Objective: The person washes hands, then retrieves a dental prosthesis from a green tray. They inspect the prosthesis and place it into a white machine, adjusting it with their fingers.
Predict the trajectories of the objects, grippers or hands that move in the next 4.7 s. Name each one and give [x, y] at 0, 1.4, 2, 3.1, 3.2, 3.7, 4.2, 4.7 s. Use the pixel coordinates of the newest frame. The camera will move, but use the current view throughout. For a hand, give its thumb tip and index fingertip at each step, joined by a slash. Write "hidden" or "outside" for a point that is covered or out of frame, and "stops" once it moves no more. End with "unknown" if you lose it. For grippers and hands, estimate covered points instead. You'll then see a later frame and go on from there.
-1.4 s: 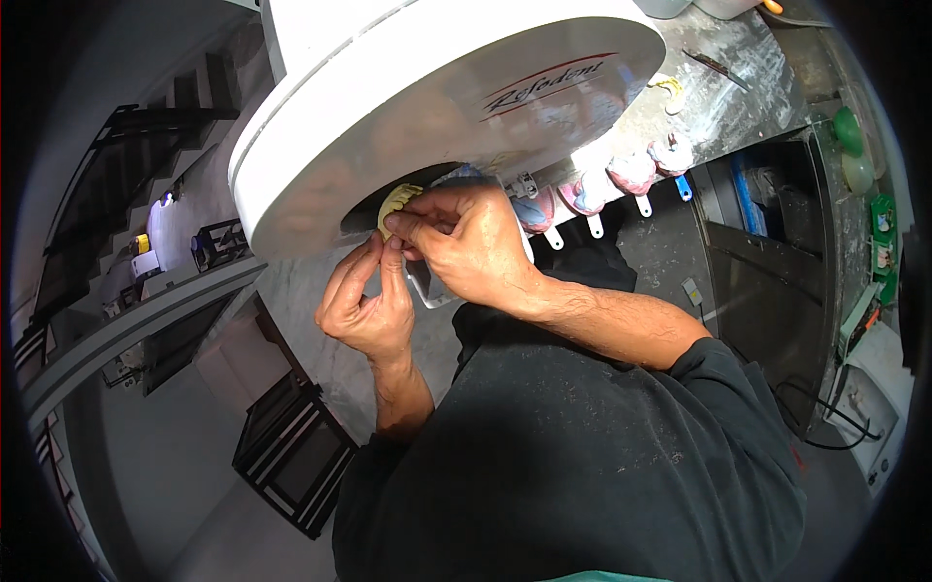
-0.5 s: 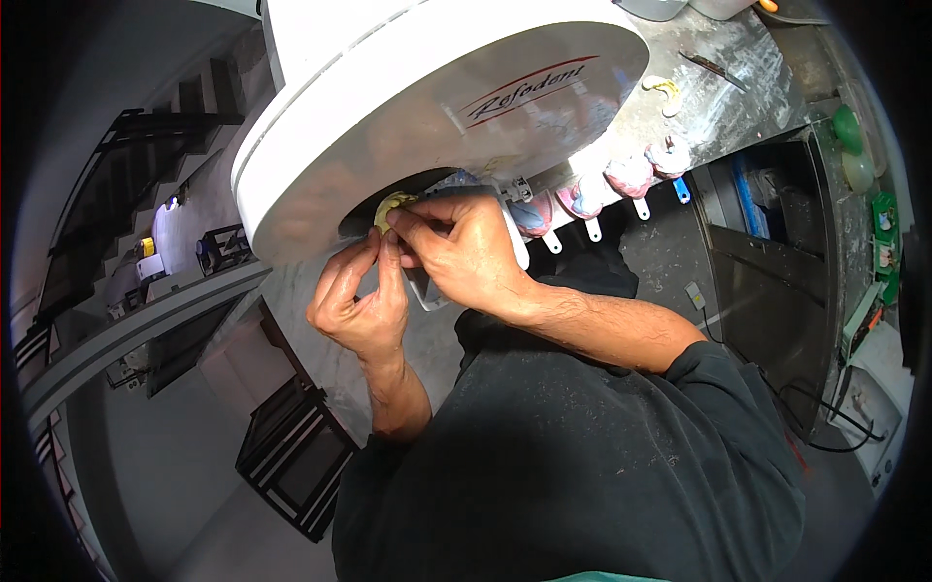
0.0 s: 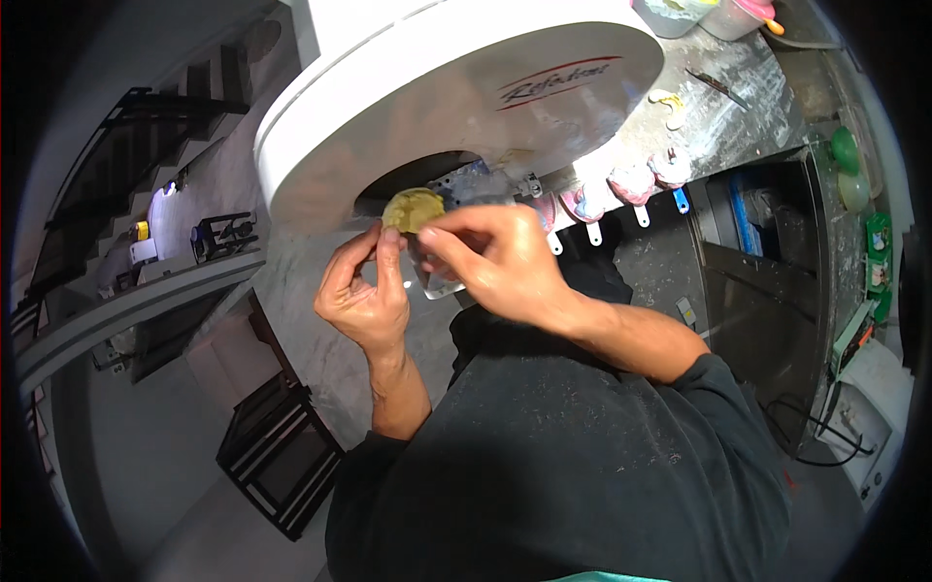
yellow dental cast: [412, 210] [466, 179] [466, 171] [474, 200] [465, 202] [438, 204] [421, 194] [455, 223]
left hand: [389, 230]/[380, 224] [492, 238]/[461, 190] [499, 223]/[468, 175] [461, 231]/[440, 218] [456, 230]/[433, 219] [440, 239]/[423, 227] [425, 230]/[409, 216] [451, 268]/[438, 256]
right hand: [428, 238]/[427, 241] [489, 211]/[498, 187] [496, 190]/[500, 176] [504, 199]/[507, 188] [499, 198]/[503, 189] [432, 233]/[446, 225] [421, 205]/[430, 212] [453, 252]/[470, 243]

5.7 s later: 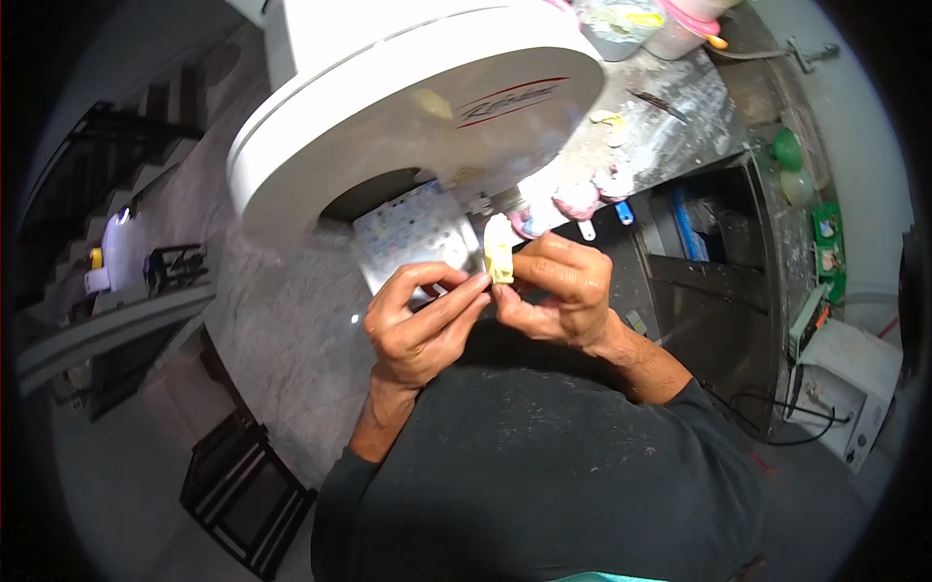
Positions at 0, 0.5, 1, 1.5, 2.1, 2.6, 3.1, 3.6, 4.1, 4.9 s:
yellow dental cast: [499, 249] [576, 137] [584, 137] hidden hidden hidden hidden hidden hidden hidden
yellow horseshoe-shaped dental cast: [612, 127] [612, 127] [605, 184] [407, 245] [394, 222] [392, 231] [389, 235] [390, 235] [381, 231] [379, 225]
left hand: [479, 299]/[480, 268] [426, 307]/[420, 292] [412, 297]/[398, 285] [400, 256]/[378, 256] [375, 225]/[367, 256] [374, 232]/[365, 257] [382, 261]/[372, 255] [374, 246]/[368, 248] [386, 251]/[375, 237] [387, 254]/[375, 242]
right hand: [503, 285]/[507, 265] [573, 132]/[586, 133] [593, 176]/[598, 169] [434, 281]/[422, 238] [406, 271]/[401, 241] [398, 281]/[396, 245] [402, 265]/[397, 242] [411, 258]/[396, 224] [402, 255]/[401, 229] [409, 258]/[393, 239]

